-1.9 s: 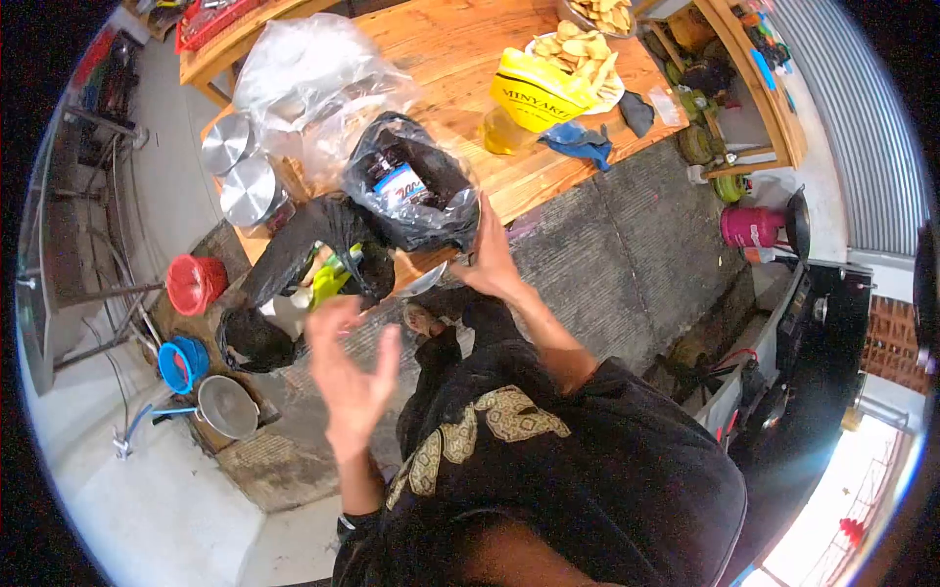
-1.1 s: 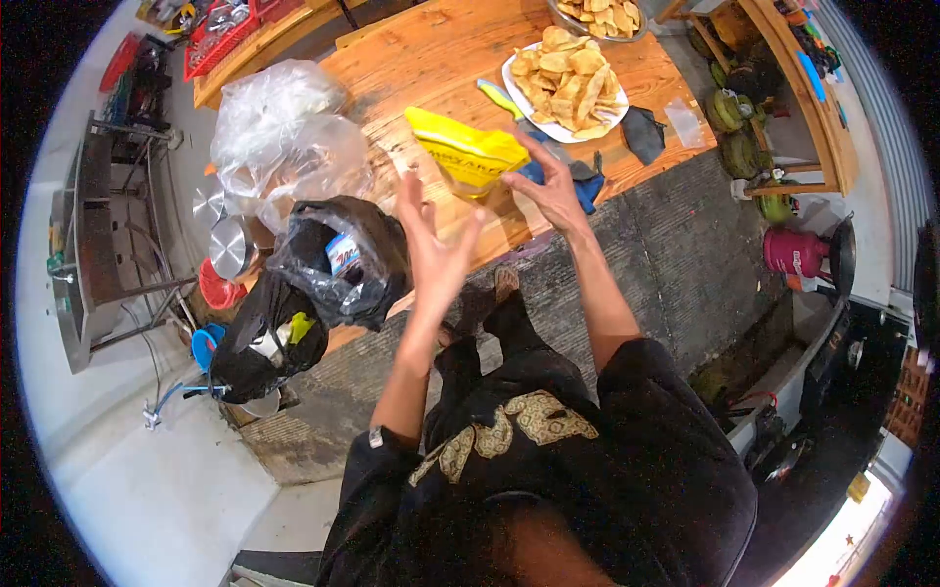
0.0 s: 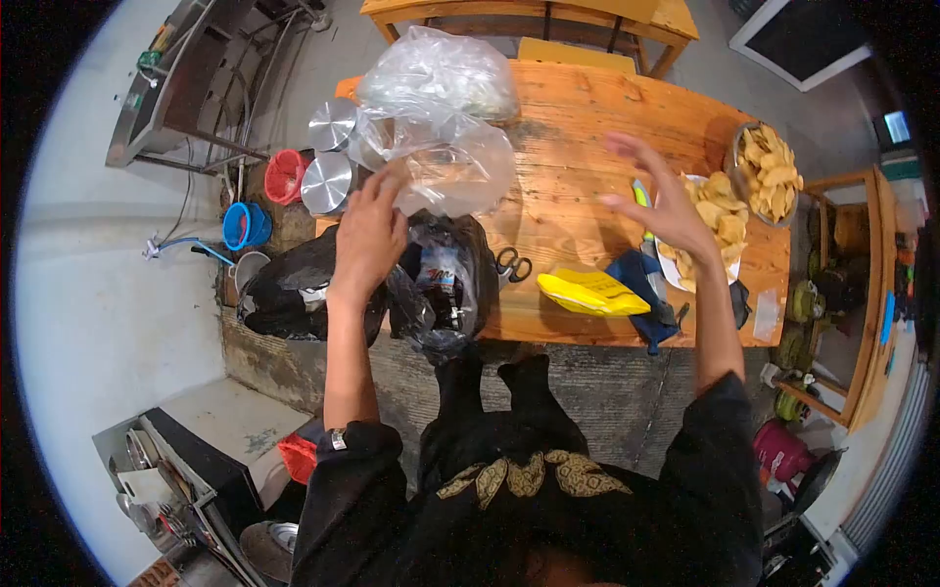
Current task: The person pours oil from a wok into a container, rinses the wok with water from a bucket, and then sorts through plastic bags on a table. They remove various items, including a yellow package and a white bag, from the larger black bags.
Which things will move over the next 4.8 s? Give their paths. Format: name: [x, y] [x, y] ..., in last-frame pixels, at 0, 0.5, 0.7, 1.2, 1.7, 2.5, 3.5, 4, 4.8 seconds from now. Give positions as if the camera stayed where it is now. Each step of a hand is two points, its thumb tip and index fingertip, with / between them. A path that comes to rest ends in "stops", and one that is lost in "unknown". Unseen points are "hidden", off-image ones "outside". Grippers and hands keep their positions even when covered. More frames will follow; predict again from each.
empty clear plastic bag: [445, 166] [434, 177] [466, 165] [489, 196] stops
clear plastic bag with green vegetables: [438, 81] [438, 81] [438, 81] [438, 81] [420, 74] [465, 89] [433, 131] [444, 152] [444, 130]
left hand: [396, 209]/[402, 182] [417, 246]/[418, 223] [419, 260]/[421, 231] [457, 291]/[461, 267] [446, 279]/[463, 237] [412, 94]/[396, 68] [338, 165]/[340, 111] [344, 168]/[338, 101] [340, 176]/[334, 107]
right hand: [608, 203]/[613, 137] [480, 129]/[448, 88] [544, 126]/[518, 89] [517, 113]/[525, 64] [378, 10]/outside [506, 65]/[513, 61] [448, 102]/[431, 101] [493, 161]/[467, 161] [446, 83]/[434, 80]

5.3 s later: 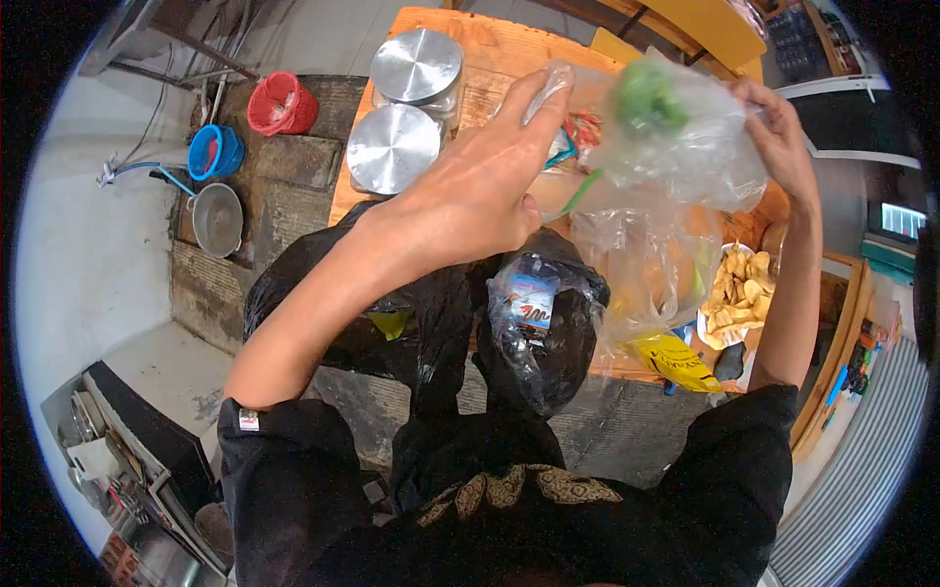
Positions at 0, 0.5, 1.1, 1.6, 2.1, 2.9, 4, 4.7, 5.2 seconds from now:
black bag with blue-labelled packet: [542, 320] [542, 320] [542, 320] [542, 320] [542, 320] [542, 320] [553, 298] [266, 359] [340, 306]
clear plastic bag with green vegetables: [654, 129] [642, 120] [547, 173] [551, 147] [663, 146] [598, 152] [581, 136] stops
black bag with lime-green items: [397, 320] [397, 320] [397, 320] [397, 320] [397, 320] [397, 320] [371, 308] hidden hidden
left hand: [522, 184]/[569, 69] [530, 185]/[582, 58] [524, 201]/[574, 69] [521, 131]/[568, 43] [636, 180]/[717, 144] [637, 251]/[662, 221] [264, 351]/[263, 323] [257, 317]/[260, 290] [257, 348]/[248, 282]
right hand: [738, 113]/[731, 101] [732, 105]/[722, 79] [598, 176]/[582, 164] [634, 189]/[594, 138] unknown

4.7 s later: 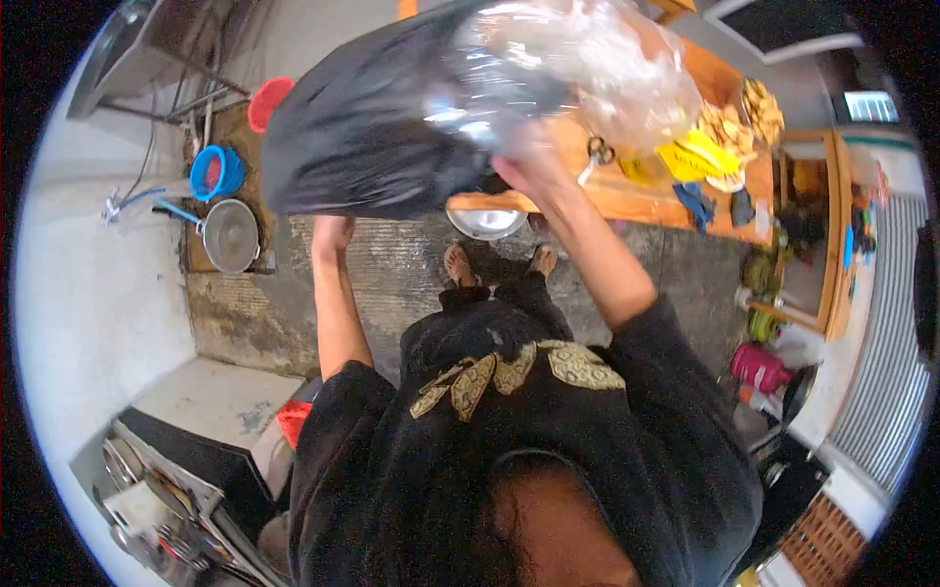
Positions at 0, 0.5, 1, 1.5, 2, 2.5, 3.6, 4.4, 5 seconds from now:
black bag with blue-labelled packet: [404, 125] [449, 118] [477, 132] [475, 132] [668, 165] [658, 135] [814, 163] [585, 25] [704, 5]
clear plastic bag with green vegetables: [566, 37] [566, 37] [566, 37] [566, 37] [566, 37] [566, 37] [636, 14] [540, 67] [589, 27]
black bag with lime-green items: hidden hidden [533, 137] [498, 139] [461, 142] stops
left hand: [346, 178]/[344, 163] [373, 154]/[359, 115] [392, 146]/[369, 106] [381, 159]/[367, 119] [389, 154]/[384, 124] [514, 48]/[515, 32] outside [566, 100]/[562, 84] [580, 94]/[568, 55]
right hand: [493, 104]/[473, 87] [505, 113]/[485, 79] [494, 188]/[479, 116] [459, 105]/[462, 71] [690, 192]/[710, 190] [680, 179]/[699, 173] [849, 224]/[847, 210] [625, 24]/[627, 4] [740, 14]/[740, 9]

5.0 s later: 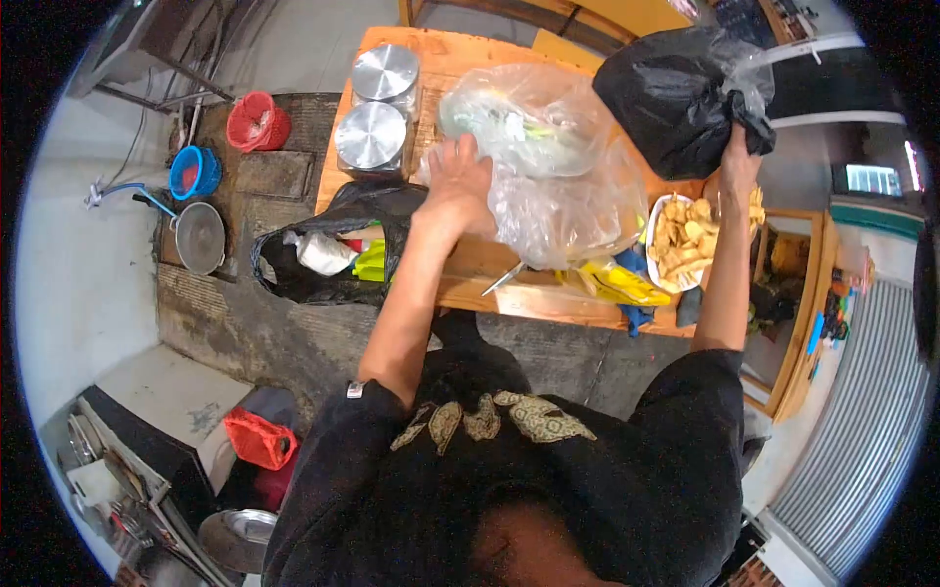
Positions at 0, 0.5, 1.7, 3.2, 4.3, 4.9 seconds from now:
black bag with blue-labelled packet: [680, 103] [620, 119] [620, 142] stops
empty clear plastic bag: [570, 213] [570, 213] [532, 206] [539, 134] hidden hidden
clear plastic bag with green vegetables: [521, 125] [520, 131] [505, 136] [539, 105] [503, 121] [520, 120]
small bag of white powder: [325, 254] [325, 254] [325, 254] [325, 254] [325, 254] [308, 241]
left hand: [483, 220]/[484, 165] [484, 203]/[499, 162] [455, 217]/[458, 206] [480, 140]/[471, 127] [261, 256]/[244, 211] [251, 283]/[222, 219]
right hand: [730, 115]/[733, 106] [631, 141]/[627, 138] [523, 227]/[536, 183] [572, 112]/[555, 96] [522, 103]/[540, 74] [306, 262]/[306, 232]

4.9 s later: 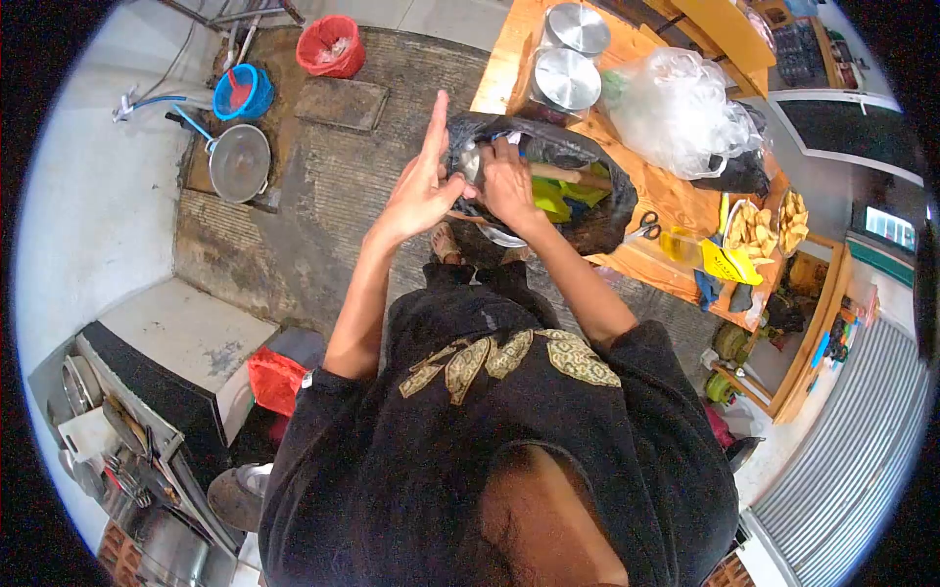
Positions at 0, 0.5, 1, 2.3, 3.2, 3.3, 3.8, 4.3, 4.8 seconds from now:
black bag with lime-green items: [540, 182] [550, 185] [554, 185] [561, 175] [577, 191] [577, 191] [577, 191] [549, 185] [591, 183]
small bag of white powder: [468, 161] [506, 155] hidden [600, 249] [658, 118] [663, 110] [677, 113] hidden hidden
left hand: [454, 184]/[441, 99] [464, 201]/[471, 116] [477, 191]/[486, 109] [508, 156]/[524, 104] [690, 105]/[688, 104] [688, 99]/[686, 98] [675, 87]/[677, 50] [547, 186]/[514, 130] [542, 171]/[542, 106]
right hand: [476, 181]/[485, 151] [482, 161]/[515, 141] [471, 156]/[508, 136] [612, 249]/[599, 214] [662, 96]/[651, 97] [663, 90]/[653, 90] [705, 140]/[694, 145] [574, 160]/[578, 148] [609, 208]/[613, 188]

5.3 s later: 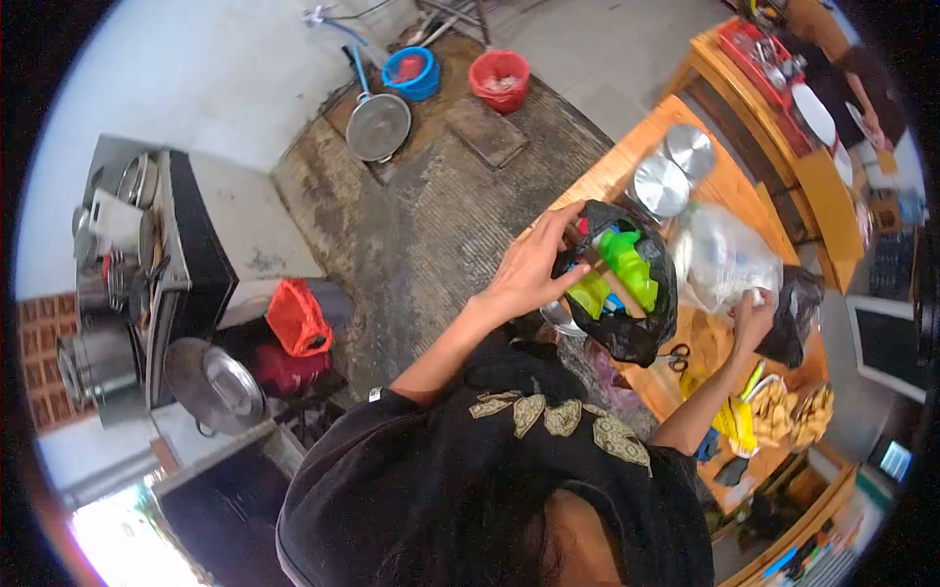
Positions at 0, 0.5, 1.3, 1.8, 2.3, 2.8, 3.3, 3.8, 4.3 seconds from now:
small bag of white powder: [749, 286] [710, 277] hidden hidden hidden hidden hidden hidden hidden
white tap handle: hidden hidden [314, 8] [314, 8] [314, 8] [314, 8] [319, 11] [274, 20] hidden
left hand: [584, 271]/[577, 204] [462, 228]/[452, 189] [315, 186]/[315, 180] [347, 133]/[345, 134] [351, 141]/[345, 138] [348, 136]/[340, 136] [345, 163]/[336, 170] [374, 139]/[381, 152] [442, 150]/[447, 164]
right hand: [751, 290]/[757, 291] [734, 284]/[731, 284] [486, 3]/outside [434, 19]/[439, 25] [378, 53]/[377, 55] [332, 4]/outside [320, 20]/[321, 15] [299, 73]/[307, 78] [270, 96]/[281, 98]

